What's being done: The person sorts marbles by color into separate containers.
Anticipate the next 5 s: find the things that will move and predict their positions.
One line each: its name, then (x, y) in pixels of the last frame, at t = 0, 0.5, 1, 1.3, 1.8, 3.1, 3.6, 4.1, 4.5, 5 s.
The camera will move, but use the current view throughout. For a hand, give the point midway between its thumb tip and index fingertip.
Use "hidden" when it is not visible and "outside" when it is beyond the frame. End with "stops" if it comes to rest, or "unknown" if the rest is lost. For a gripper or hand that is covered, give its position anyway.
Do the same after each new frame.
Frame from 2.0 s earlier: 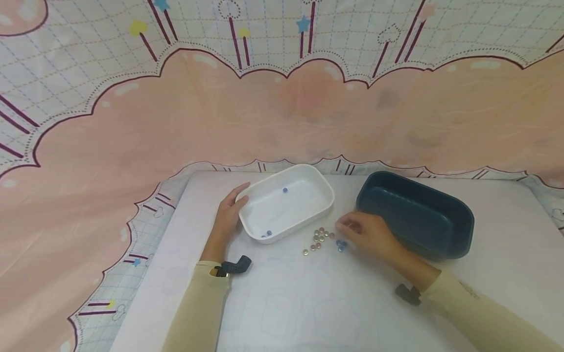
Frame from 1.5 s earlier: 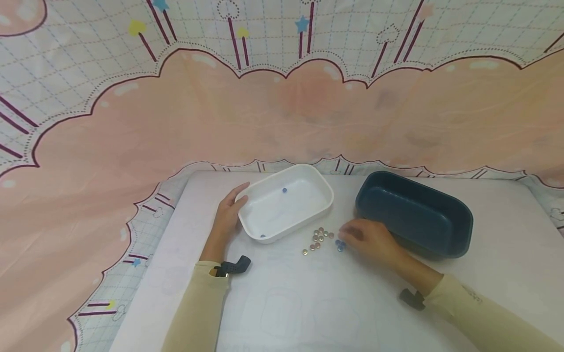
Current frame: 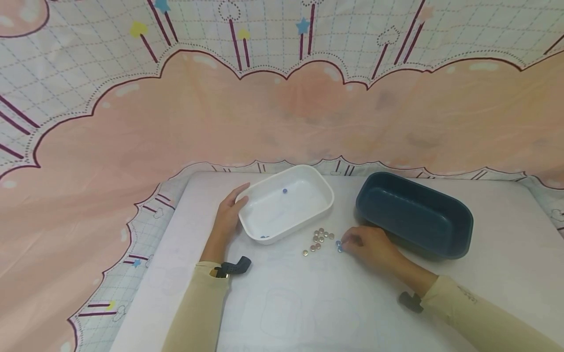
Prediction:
blue glass marble: (343, 244) (342, 245) (342, 244) (341, 242) (339, 237) (325, 218) (315, 208) (308, 198) (304, 194) (305, 190)
right hand: (337, 244) (337, 244) (338, 243) (337, 241) (334, 236) (318, 217) (310, 206) (304, 196) (301, 192) (303, 189)

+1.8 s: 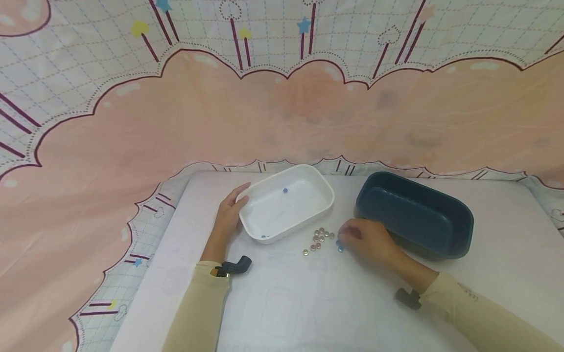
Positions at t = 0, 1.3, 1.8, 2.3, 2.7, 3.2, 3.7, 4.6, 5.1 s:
blue glass marble: (339, 237) (326, 218) (316, 207) (308, 197) (305, 193) (305, 189) (305, 189) (293, 219) (293, 219)
right hand: (334, 235) (319, 217) (311, 206) (304, 196) (302, 192) (303, 188) (303, 188) (302, 187) (307, 188)

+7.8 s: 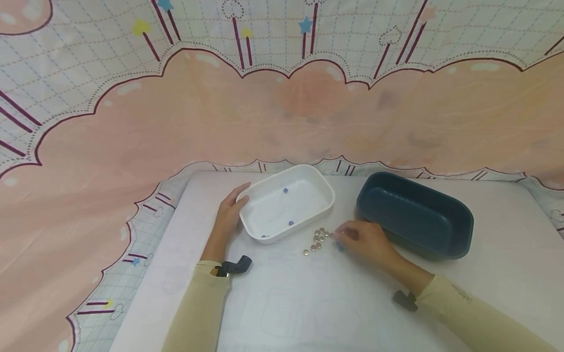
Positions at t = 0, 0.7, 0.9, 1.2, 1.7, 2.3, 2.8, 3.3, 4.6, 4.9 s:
blue glass marble: (340, 247) (340, 247) (340, 246) (340, 246) (341, 245) (342, 245) (341, 245) (339, 241) (326, 217) (323, 209)
right hand: (329, 235) (333, 242) (333, 244) (332, 246) (333, 246) (336, 246) (335, 245) (334, 240) (321, 215) (318, 208)

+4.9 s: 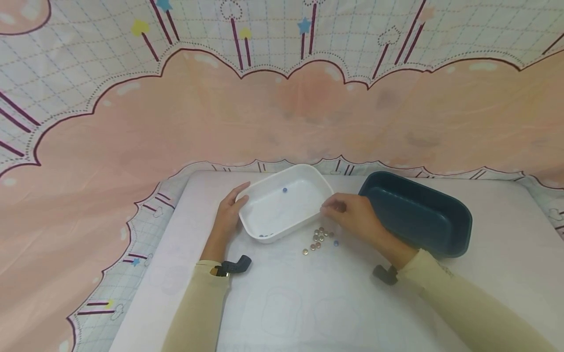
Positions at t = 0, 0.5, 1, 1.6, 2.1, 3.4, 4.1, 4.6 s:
blue glass marble: (322, 209) (317, 201) (313, 191) (309, 188) (307, 189) (294, 222) stops
right hand: (317, 208) (312, 200) (308, 190) (304, 188) (303, 189) (315, 196) (322, 213) (324, 228)

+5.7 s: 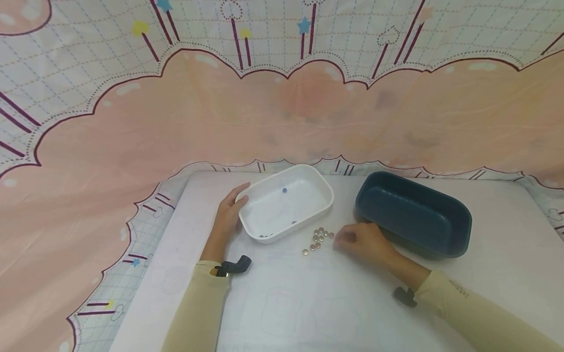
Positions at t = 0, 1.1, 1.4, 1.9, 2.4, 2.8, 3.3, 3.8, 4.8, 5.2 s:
blue glass marble: (336, 243) (336, 242) (336, 242) (335, 241) (331, 237) (329, 232) (326, 228) (327, 219) (317, 195) (309, 191)
right hand: (330, 242) (330, 244) (330, 244) (328, 242) (324, 238) (323, 234) (321, 229) (321, 217) (311, 195) (305, 190)

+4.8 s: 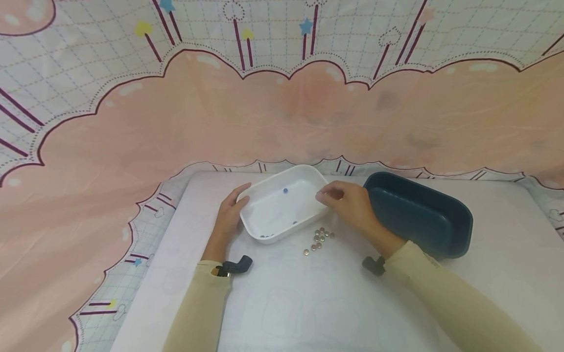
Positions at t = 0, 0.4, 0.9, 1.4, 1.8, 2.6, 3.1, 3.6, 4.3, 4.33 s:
blue glass marble: (318, 196) (311, 191) (305, 187) (305, 186) (305, 184) (303, 218) stops
right hand: (313, 195) (306, 190) (300, 187) (299, 186) (298, 186) (311, 185) (329, 188) (360, 183) (428, 173) (432, 172)

